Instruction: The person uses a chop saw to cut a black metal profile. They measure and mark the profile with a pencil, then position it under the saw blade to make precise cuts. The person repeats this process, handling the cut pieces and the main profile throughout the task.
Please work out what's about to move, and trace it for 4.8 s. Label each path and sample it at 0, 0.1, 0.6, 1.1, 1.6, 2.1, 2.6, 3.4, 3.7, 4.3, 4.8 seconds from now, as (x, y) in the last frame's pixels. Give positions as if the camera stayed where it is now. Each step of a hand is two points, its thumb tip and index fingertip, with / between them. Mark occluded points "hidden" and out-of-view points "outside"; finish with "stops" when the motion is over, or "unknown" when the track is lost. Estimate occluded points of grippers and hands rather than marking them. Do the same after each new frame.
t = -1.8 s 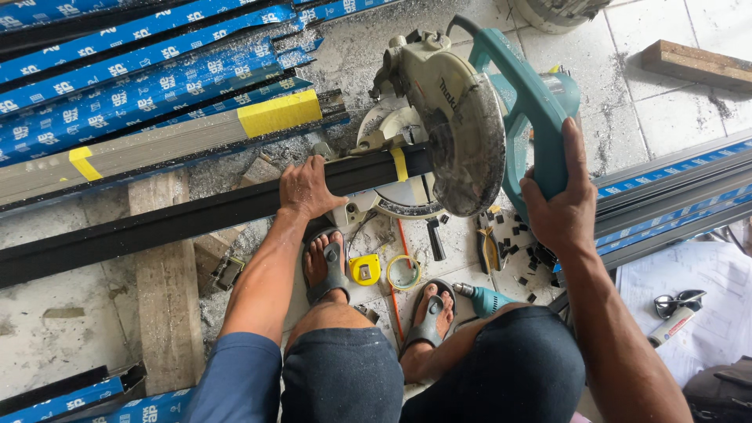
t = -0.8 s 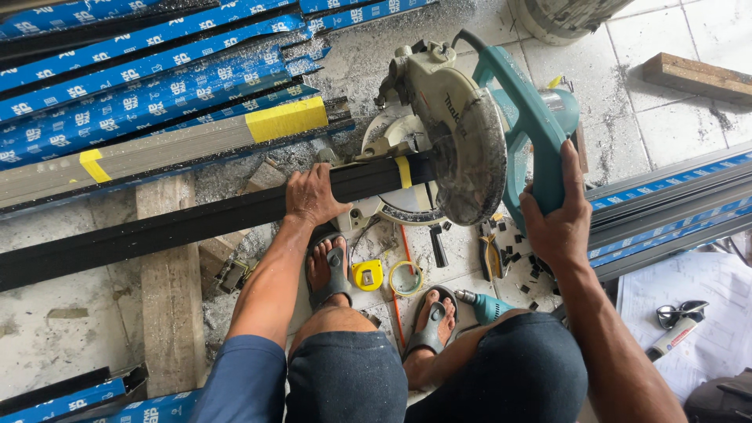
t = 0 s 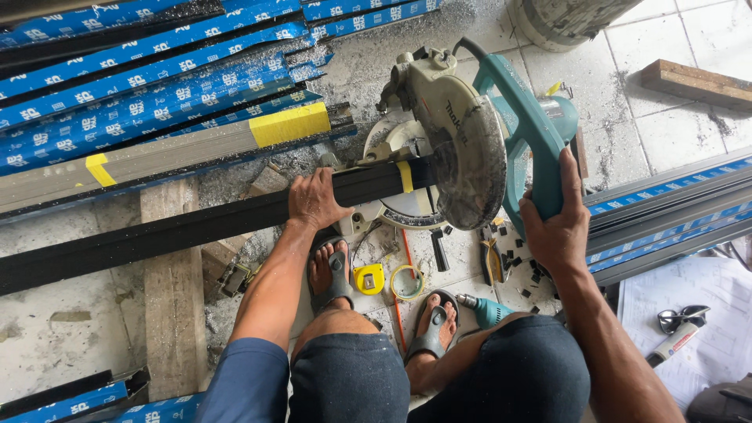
long black metal profile with yellow tape: (220, 223) (219, 223) (219, 221) (216, 224) (215, 224) (215, 223) (213, 223) (212, 224) (211, 225) (260, 221) (264, 240)
chop saw with teal handle: (485, 146) (485, 145) (486, 144) (491, 137) (488, 141) (487, 142) (484, 146) (482, 147) (482, 146) (465, 126) (465, 126)
left hand: (354, 208)/(330, 175) (355, 208)/(331, 175) (354, 208)/(330, 175) (349, 211)/(321, 174) (346, 209)/(323, 179) (347, 210)/(323, 179) (347, 211)/(324, 180) (345, 210)/(323, 179) (345, 211)/(322, 180) (348, 214)/(324, 182) (345, 243)/(332, 198)
right hand: (528, 206)/(568, 150) (527, 205)/(568, 151) (527, 199)/(570, 140) (539, 181)/(580, 109) (540, 184)/(580, 116) (531, 193)/(574, 128) (526, 202)/(567, 145) (525, 204)/(566, 149) (528, 196)/(568, 136) (587, 152)/(583, 150) (485, 260)/(490, 262)

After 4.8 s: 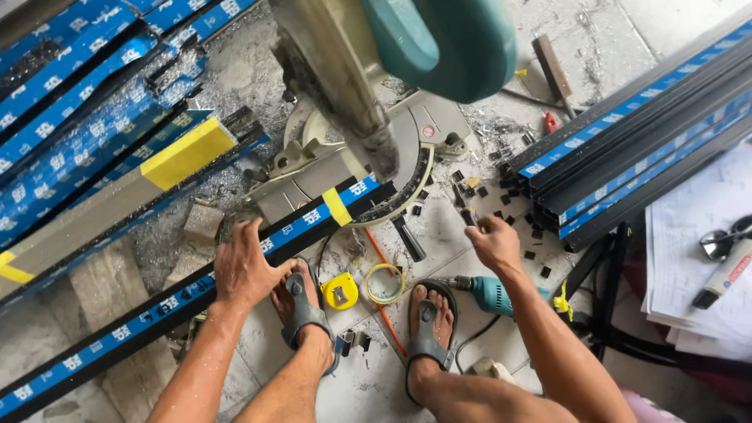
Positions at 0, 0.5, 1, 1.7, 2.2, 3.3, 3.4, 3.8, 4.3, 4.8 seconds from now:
long black metal profile with yellow tape: (188, 294) (198, 299) (206, 304) (210, 310) (202, 312) (212, 318) (211, 324) (208, 323) (198, 315) (169, 323)
pliers with yellow and black handles: (469, 217) (425, 238) (421, 243) (427, 246) (445, 248) (411, 260) (415, 264) (410, 258) (467, 240) (447, 231)
left hand: (292, 265)/(259, 220) (291, 274)/(266, 249) (298, 278)/(272, 246) (304, 280)/(276, 265) (290, 289)/(274, 269) (309, 284)/(276, 265) (302, 290)/(276, 266) (302, 281)/(276, 269) (275, 267)/(268, 277) (307, 274)/(275, 229)
right hand: (465, 234)/(472, 233) (420, 264)/(427, 254) (412, 267)/(417, 252) (425, 277)/(428, 261) (440, 275)/(441, 258) (417, 293)/(417, 285) (424, 288)/(421, 280) (412, 292)/(415, 279) (472, 265)/(474, 252) (403, 287)/(399, 270)

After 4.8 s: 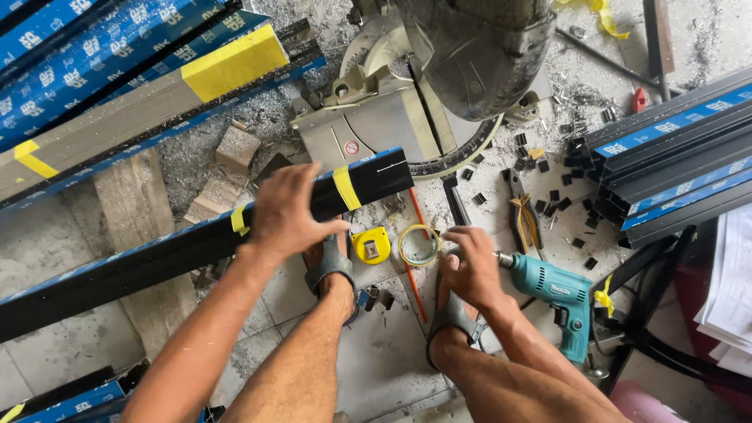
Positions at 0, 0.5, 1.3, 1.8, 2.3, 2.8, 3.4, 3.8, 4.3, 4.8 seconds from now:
short metal profile offcut: (376, 298) (376, 298) (433, 175) (407, 150) (387, 165) (386, 164) (389, 166) stops
left hand: (348, 221)/(320, 166) (362, 213)/(350, 167) (387, 202)/(378, 142) (400, 204)/(375, 130) (394, 195)/(378, 139) (391, 191)/(374, 139) (397, 195)/(367, 124) (395, 198)/(366, 128) stops
right hand: (442, 252)/(443, 234) (396, 294)/(388, 280) (433, 211)/(429, 151) (409, 143)/(414, 134) (401, 183)/(399, 129) (404, 188)/(388, 128) (403, 187)/(388, 134) (404, 189)/(386, 139) (403, 190)/(386, 141) (416, 191)/(408, 124)

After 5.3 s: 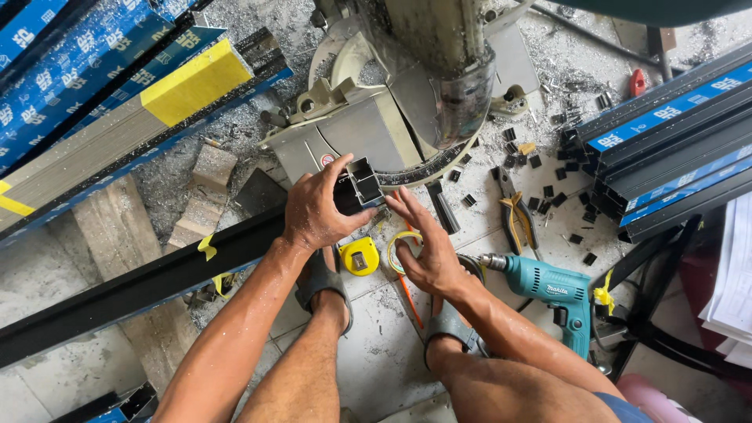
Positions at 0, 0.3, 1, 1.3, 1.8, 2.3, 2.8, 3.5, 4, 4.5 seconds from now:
long black metal profile with yellow tape: (182, 270) (181, 272) (187, 269) (187, 271) (176, 275) (172, 276) (173, 276) (171, 280) (185, 287) (185, 290)
short metal profile offcut: (364, 182) (365, 182) (369, 183) (368, 185) (364, 187) (361, 189) (361, 187) (351, 199) (412, 265) (394, 284)
orange pencil: (411, 302) (411, 302) (411, 295) (411, 290) (410, 260) (364, 253) (370, 243) (388, 215) (419, 294) (408, 310)
left hand: (373, 214)/(350, 152) (372, 214)/(352, 155) (373, 215)/(354, 155) (372, 216)/(355, 158) (371, 215)/(354, 160) (369, 213)/(356, 159) (373, 215)/(356, 162) (375, 216)/(355, 161) (367, 229)/(364, 187) (297, 254)/(278, 222)
right hand: (401, 242)/(402, 185) (413, 233)/(415, 179) (401, 298)/(397, 280) (413, 277)/(398, 270) (387, 252)/(383, 240) (352, 236)/(350, 241) (356, 232)/(356, 235) (371, 220)/(356, 210) (411, 286)/(411, 290) (402, 306)/(400, 309)

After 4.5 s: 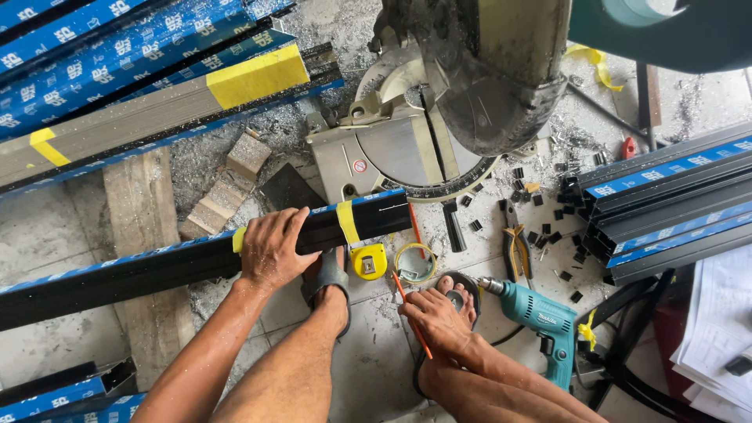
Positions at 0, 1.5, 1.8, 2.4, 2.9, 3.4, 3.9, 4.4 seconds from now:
long black metal profile with yellow tape: (206, 258) (206, 246) stops
orange pencil: (411, 315) hidden (439, 206) (426, 233) stops
right hand: (407, 310)/(404, 313) (402, 216)/(401, 219) (448, 189)/(419, 208) (400, 221)/(393, 214) stops

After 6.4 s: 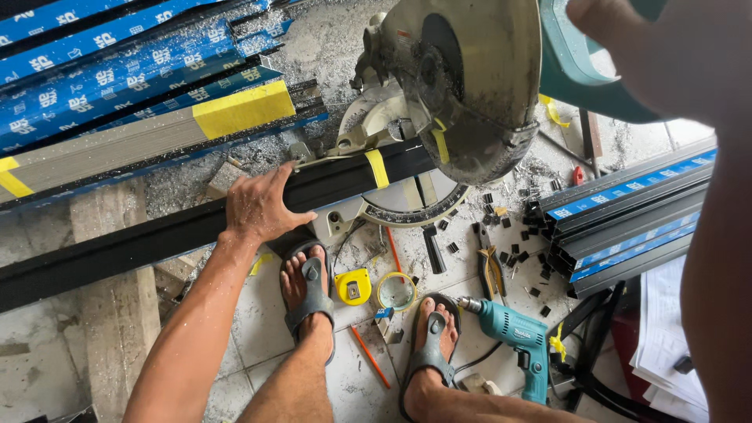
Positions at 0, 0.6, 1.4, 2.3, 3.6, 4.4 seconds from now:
chop saw with teal handle: (488, 82) (489, 98) (479, 120) stops
left hand: (312, 215)/(292, 162) (315, 210)/(292, 163) (316, 212)/(292, 164) (317, 212)/(292, 163) (313, 216)/(288, 169) (299, 220)/(274, 174)
right hand: (587, 0)/(595, 39) (567, 125)/(625, 4) (545, 175)/(597, 102) (542, 177)/(595, 107) (542, 184)/(599, 110) (540, 185)/(593, 108)

